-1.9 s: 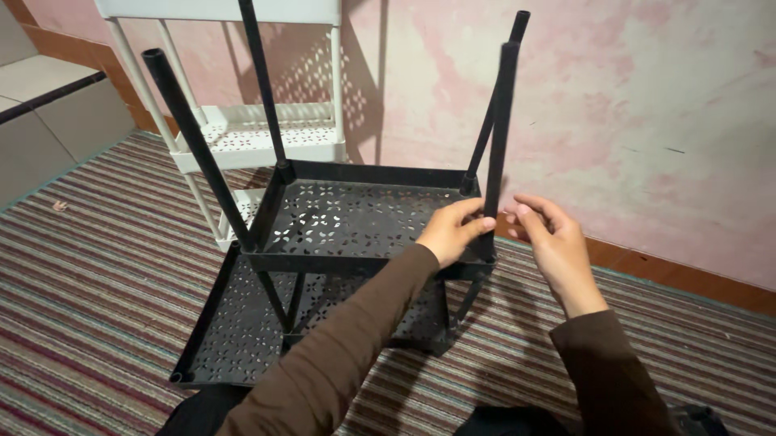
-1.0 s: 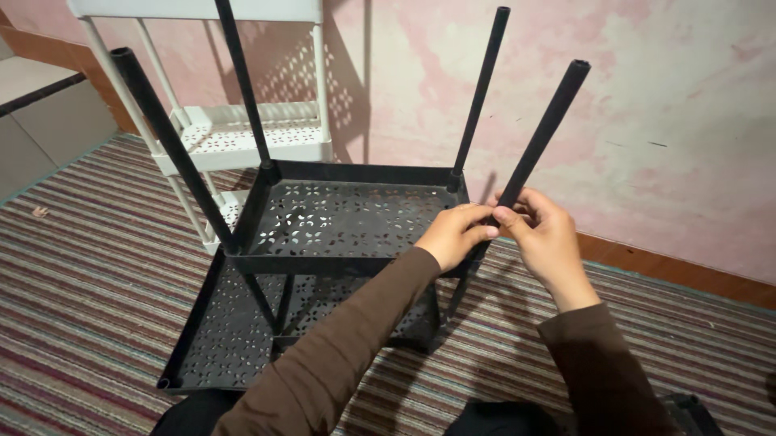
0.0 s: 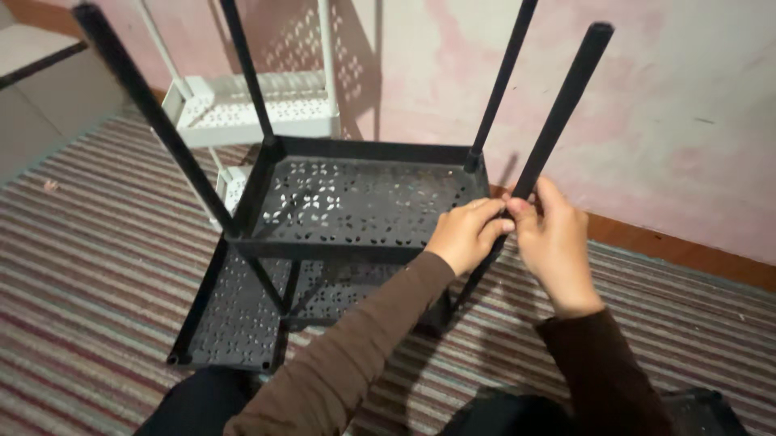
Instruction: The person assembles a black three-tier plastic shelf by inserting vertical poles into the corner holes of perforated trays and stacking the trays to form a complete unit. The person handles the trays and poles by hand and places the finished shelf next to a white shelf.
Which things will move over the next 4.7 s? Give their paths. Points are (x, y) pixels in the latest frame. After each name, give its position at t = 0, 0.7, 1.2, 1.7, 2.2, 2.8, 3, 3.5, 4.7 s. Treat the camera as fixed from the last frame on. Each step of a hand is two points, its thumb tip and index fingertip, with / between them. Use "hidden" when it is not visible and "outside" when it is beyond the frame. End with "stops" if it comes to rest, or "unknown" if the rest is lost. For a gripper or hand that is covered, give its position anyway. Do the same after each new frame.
black plastic pole: (554, 127) (566, 124) (540, 153) (537, 146) (556, 130) (531, 75) outside stops
black perforated tray: (236, 309) (236, 309) (236, 309) (236, 309) (243, 311) (202, 301) (186, 289) (1, 289) outside
left hand: (511, 223)/(508, 205) (490, 229)/(479, 188) (454, 252)/(451, 231) (279, 322)/(271, 315) (196, 332)/(178, 335) (155, 306)/(145, 316) (126, 295)/(117, 307) outside outside
right hand: (514, 195)/(517, 183) (545, 175)/(557, 145) (620, 13)/(589, 64) (562, 189)/(574, 167) (520, 172)/(519, 180) (508, 155)/(503, 164) (577, 72)/(553, 65) outside outside

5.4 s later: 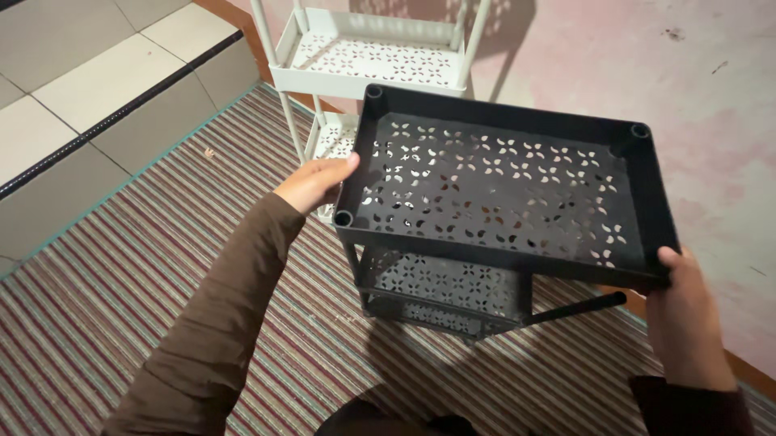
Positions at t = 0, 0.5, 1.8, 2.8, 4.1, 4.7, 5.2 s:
black perforated tray: (497, 188) (481, 198) (482, 202) (479, 196) (471, 196) stops
left hand: (352, 159)/(368, 175) (355, 173)/(364, 184) (356, 173)/(361, 190) (342, 187)/(339, 205) (337, 183)/(326, 213) (336, 181)/(329, 212) (338, 180)/(337, 222)
right hand: (670, 254)/(648, 243) (637, 260)/(620, 250) (632, 261)/(609, 258) (624, 252)/(602, 248) (620, 256)/(602, 272) (622, 255)/(600, 277) (615, 266)/(600, 264)

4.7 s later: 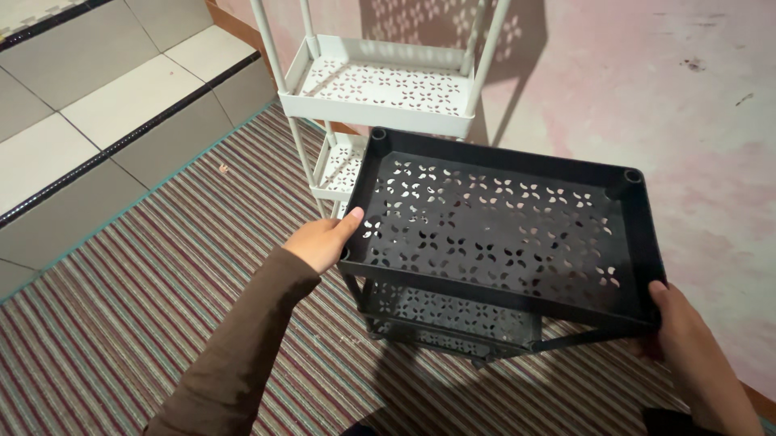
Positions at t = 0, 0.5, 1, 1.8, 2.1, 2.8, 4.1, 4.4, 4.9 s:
left hand: (357, 212)/(349, 241) (359, 212)/(358, 252) (360, 225)/(351, 243) (379, 122)/(372, 145) (390, 119)/(392, 129) (384, 126)/(395, 149) (371, 172)/(377, 155) (372, 169)/(379, 157) (372, 134)/(367, 139)
right hand: (658, 286)/(634, 308) (649, 296)/(632, 293) (640, 295)/(623, 291) (627, 159)/(625, 190) (630, 164)/(622, 195) (626, 166)/(621, 198) (627, 164)/(619, 195) (627, 163)/(621, 192) (631, 161)/(634, 190)

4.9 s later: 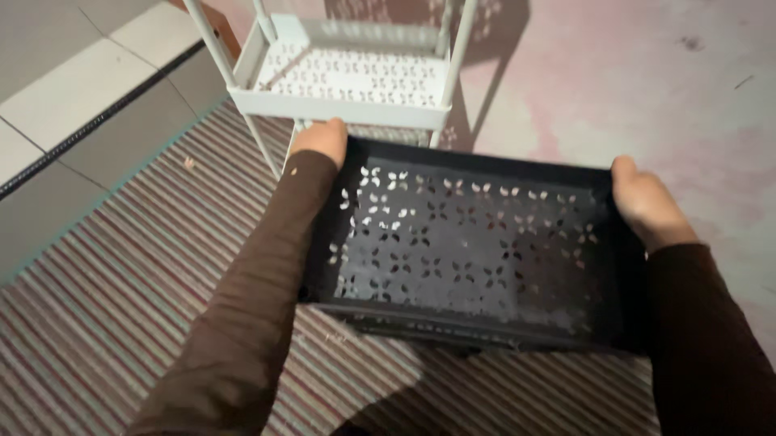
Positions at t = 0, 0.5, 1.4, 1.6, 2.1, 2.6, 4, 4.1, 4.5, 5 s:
black plastic pole: hidden hidden hidden hidden hidden hidden (678, 293) (690, 261) (641, 245) (641, 243)
black perforated tray: (470, 240) (464, 232) (483, 233) (476, 231) (454, 233) (473, 237) (669, 138) (664, 116) (606, 110) (615, 98)
black tiered shelf frame: (430, 332) (430, 332) (430, 332) (430, 332) (430, 332) (448, 336) (522, 235) (532, 220) (514, 212) (515, 208)
left hand: (338, 130)/(334, 134) (338, 106)/(338, 114) (329, 122)/(330, 129) (328, 100)/(324, 129) (344, 120)/(331, 131) (356, 171)/(318, 151) (489, 111)/(476, 113) (494, 83)/(481, 95) (451, 58)/(440, 78) (344, 70)/(339, 74)
right hand: (624, 162)/(625, 191) (559, 105)/(563, 95) (338, 115)/(347, 119) (378, 95)/(382, 96) (577, 146)/(580, 158) (602, 227)/(641, 220) outside/(775, 234) outside/(775, 199) (722, 181)/(714, 183) (735, 180)/(724, 182)

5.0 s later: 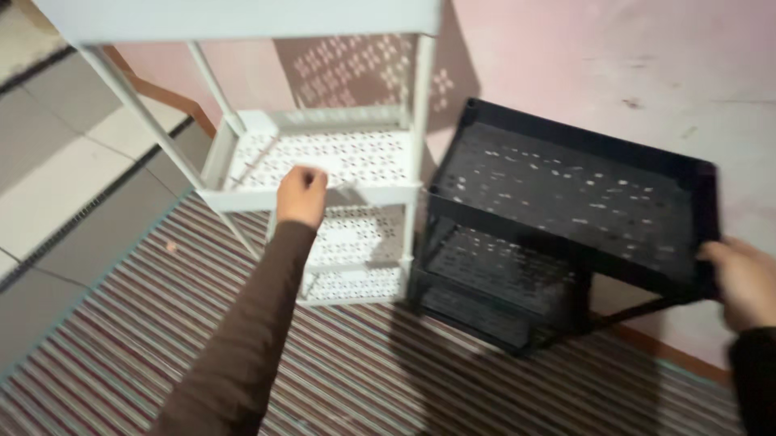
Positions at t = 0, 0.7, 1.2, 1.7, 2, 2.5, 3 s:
black plastic pole: (628, 315) (613, 325) (618, 314) (624, 336) stops
black perforated tray: (572, 196) (568, 195) (543, 183) (549, 229) stops
white tiered plastic shelf: (321, 194) (332, 189) (337, 185) (326, 192) stops
left hand: (322, 177)/(318, 179) (295, 174)/(294, 177) (296, 159)/(296, 168) (284, 280)/(293, 285) (295, 358)/(306, 365) (335, 423)/(337, 392) outside
right hand: (704, 250)/(694, 251) (727, 264)/(714, 262) (700, 254)/(694, 247) (755, 304)/(749, 287) outside/(640, 435) outside outside

